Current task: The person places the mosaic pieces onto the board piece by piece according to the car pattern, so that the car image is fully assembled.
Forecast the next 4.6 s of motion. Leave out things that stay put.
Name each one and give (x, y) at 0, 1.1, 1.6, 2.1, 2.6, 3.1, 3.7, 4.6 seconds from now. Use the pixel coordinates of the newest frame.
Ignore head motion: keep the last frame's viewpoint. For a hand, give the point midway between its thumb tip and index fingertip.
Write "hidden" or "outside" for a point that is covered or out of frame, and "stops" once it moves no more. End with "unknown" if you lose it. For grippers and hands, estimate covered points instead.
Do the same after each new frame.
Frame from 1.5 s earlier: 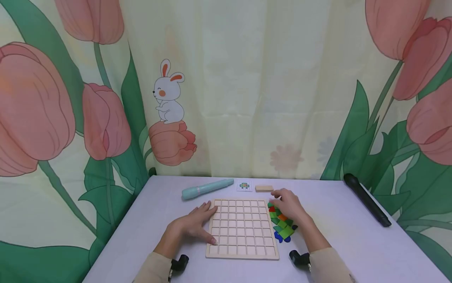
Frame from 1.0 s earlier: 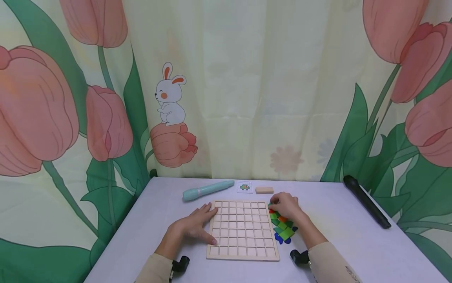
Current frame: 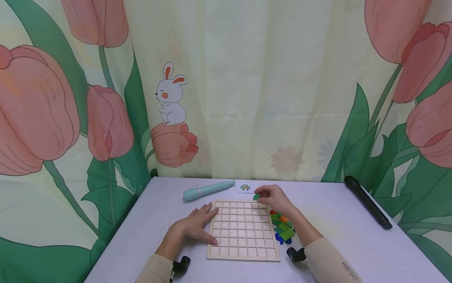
dark green quarter-circle tile: (256, 197) (235, 214) stops
right hand: (258, 198) (237, 216) (236, 218) (236, 219) (236, 216) (248, 204) (266, 199) (278, 207)

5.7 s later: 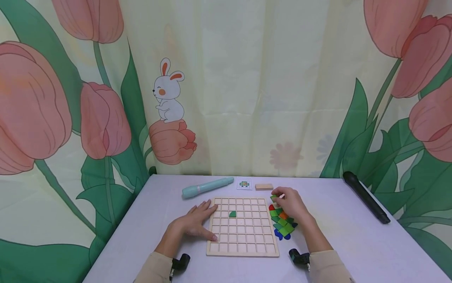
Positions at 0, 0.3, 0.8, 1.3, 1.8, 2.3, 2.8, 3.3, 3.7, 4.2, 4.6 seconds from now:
light green square tile: (274, 198) (266, 196) (253, 201) (243, 208) (240, 214) stops
right hand: (274, 198) (268, 194) (254, 200) (243, 207) (240, 213) (241, 214) (243, 215) (246, 206) (257, 199) (271, 198) (281, 203)

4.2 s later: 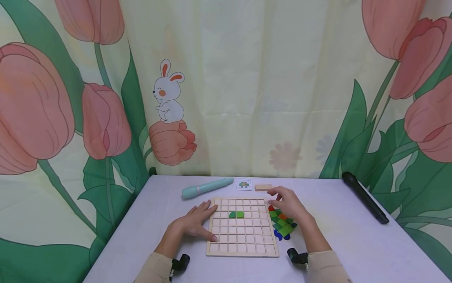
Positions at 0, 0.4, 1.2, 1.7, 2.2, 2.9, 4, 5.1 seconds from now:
dark green quarter-circle tile: (284, 208) (284, 208) (284, 208) (283, 206) (270, 198) (255, 203) (247, 214) (248, 215)
right hand: (271, 198) (281, 203) (284, 210) (285, 208) (272, 197) (256, 202) (248, 213) (256, 201)

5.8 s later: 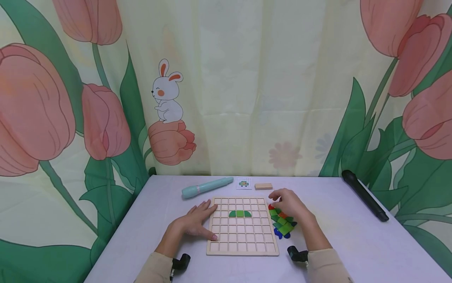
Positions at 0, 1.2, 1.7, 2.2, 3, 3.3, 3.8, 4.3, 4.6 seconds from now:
dark green quarter-circle tile: (278, 211) (278, 210) (278, 210) (278, 209) (277, 206) (269, 198) (260, 196) (253, 202) (245, 207)
right hand: (273, 203) (279, 211) (278, 211) (279, 211) (277, 206) (271, 198) (263, 200) (254, 203) (247, 208)

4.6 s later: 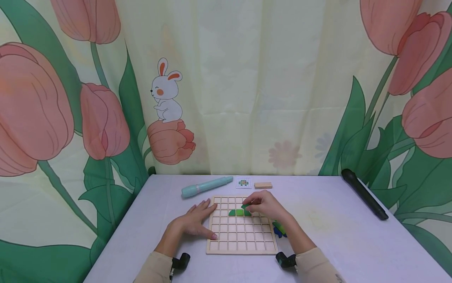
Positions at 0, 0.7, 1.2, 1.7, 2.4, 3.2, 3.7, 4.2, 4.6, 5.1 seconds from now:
dark green quarter-circle tile: (245, 206) (230, 215) (225, 220) stops
right hand: (247, 208) (232, 216) (227, 219) (226, 219) (226, 222) (237, 205) (253, 197) (264, 196) (269, 199) (272, 208)

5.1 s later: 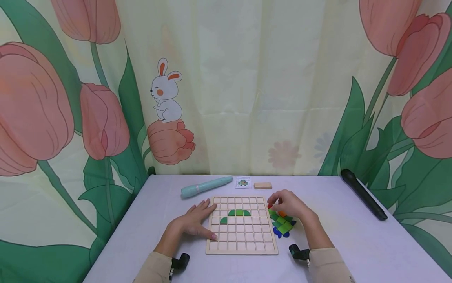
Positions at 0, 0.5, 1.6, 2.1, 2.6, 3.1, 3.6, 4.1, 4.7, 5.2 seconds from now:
light green square tile: (272, 212) (272, 212) (272, 211) (271, 210) (266, 203) (258, 201) (252, 201) (245, 205) (235, 210) (232, 215)
right hand: (272, 208) (273, 212) (272, 212) (272, 211) (267, 202) (260, 202) (253, 202) (246, 206) (237, 212) (234, 218)

